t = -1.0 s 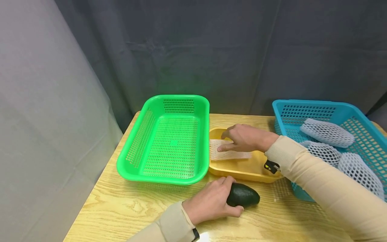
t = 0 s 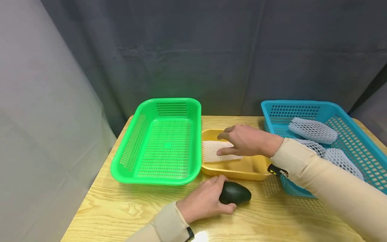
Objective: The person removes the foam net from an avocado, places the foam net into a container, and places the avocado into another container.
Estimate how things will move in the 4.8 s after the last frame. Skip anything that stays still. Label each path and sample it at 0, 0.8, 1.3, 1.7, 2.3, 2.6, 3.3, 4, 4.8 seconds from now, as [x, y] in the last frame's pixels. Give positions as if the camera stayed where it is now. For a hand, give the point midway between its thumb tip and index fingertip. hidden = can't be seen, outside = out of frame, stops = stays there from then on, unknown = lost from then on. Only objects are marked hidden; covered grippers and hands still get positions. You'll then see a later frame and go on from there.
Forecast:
dark green avocado: [234, 194] [234, 194] [234, 193] [234, 193] [233, 192] [233, 188] [233, 181] [224, 169] [209, 161]
left hand: [236, 193] [236, 192] [236, 190] [237, 192] [238, 190] [237, 187] [236, 180] [226, 170] [210, 160]
right hand: [223, 146] [227, 159] [231, 164] [232, 171] [235, 173] [237, 170] [238, 164] [229, 159] [218, 155]

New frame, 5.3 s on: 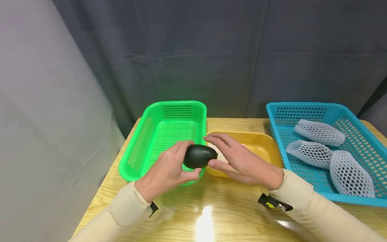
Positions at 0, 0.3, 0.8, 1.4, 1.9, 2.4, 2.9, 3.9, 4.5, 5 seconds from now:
dark green avocado: [200, 157] [191, 151] [181, 150] [180, 156] [178, 158] [179, 164] [180, 166] [179, 172] stops
left hand: [202, 156] [195, 152] [185, 150] [184, 156] [185, 160] [185, 165] [185, 165] [185, 156] [195, 148] [205, 148]
right hand: [212, 151] [206, 147] [200, 145] [193, 147] [190, 148] [189, 150] [190, 150] [207, 143] [228, 138] [246, 136]

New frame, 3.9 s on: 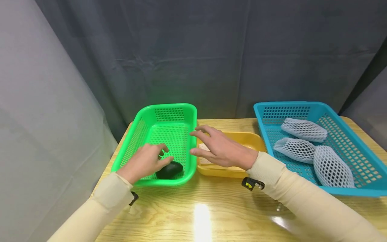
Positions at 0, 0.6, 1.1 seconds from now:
left hand: [176, 156] [185, 148] [195, 147]
right hand: [197, 143] [217, 137] [233, 135]

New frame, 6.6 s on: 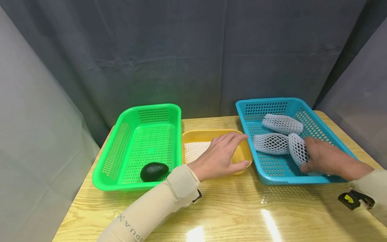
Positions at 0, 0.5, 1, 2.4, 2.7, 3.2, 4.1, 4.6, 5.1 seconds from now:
avocado in white foam net: [304, 153] [302, 147] [295, 139] [251, 143] [243, 149] [231, 160] [224, 176] [223, 183] [223, 186]
left hand: [252, 149] [249, 148] [243, 147] [225, 147] [222, 149] [219, 155] [214, 169] [212, 173] [213, 174]
right hand: [307, 157] [302, 146] [294, 139] [254, 143] [246, 149] [235, 159] [227, 174] [226, 181] [224, 186]

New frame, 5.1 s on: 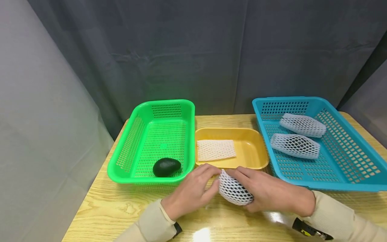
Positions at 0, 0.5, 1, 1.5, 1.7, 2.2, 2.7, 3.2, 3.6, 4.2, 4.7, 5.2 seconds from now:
left hand: [225, 175] [227, 176] [228, 176] [228, 177] [227, 177] [225, 176] [225, 176] [226, 178] [224, 180] [226, 182] [228, 185] [227, 186]

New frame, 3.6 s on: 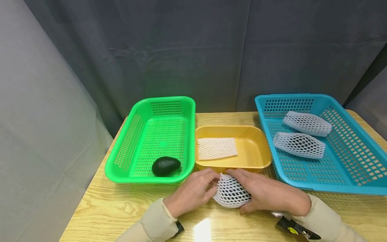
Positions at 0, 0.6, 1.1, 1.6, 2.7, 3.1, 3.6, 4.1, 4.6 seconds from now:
left hand: [224, 180] [227, 183] [229, 186] [228, 186] stops

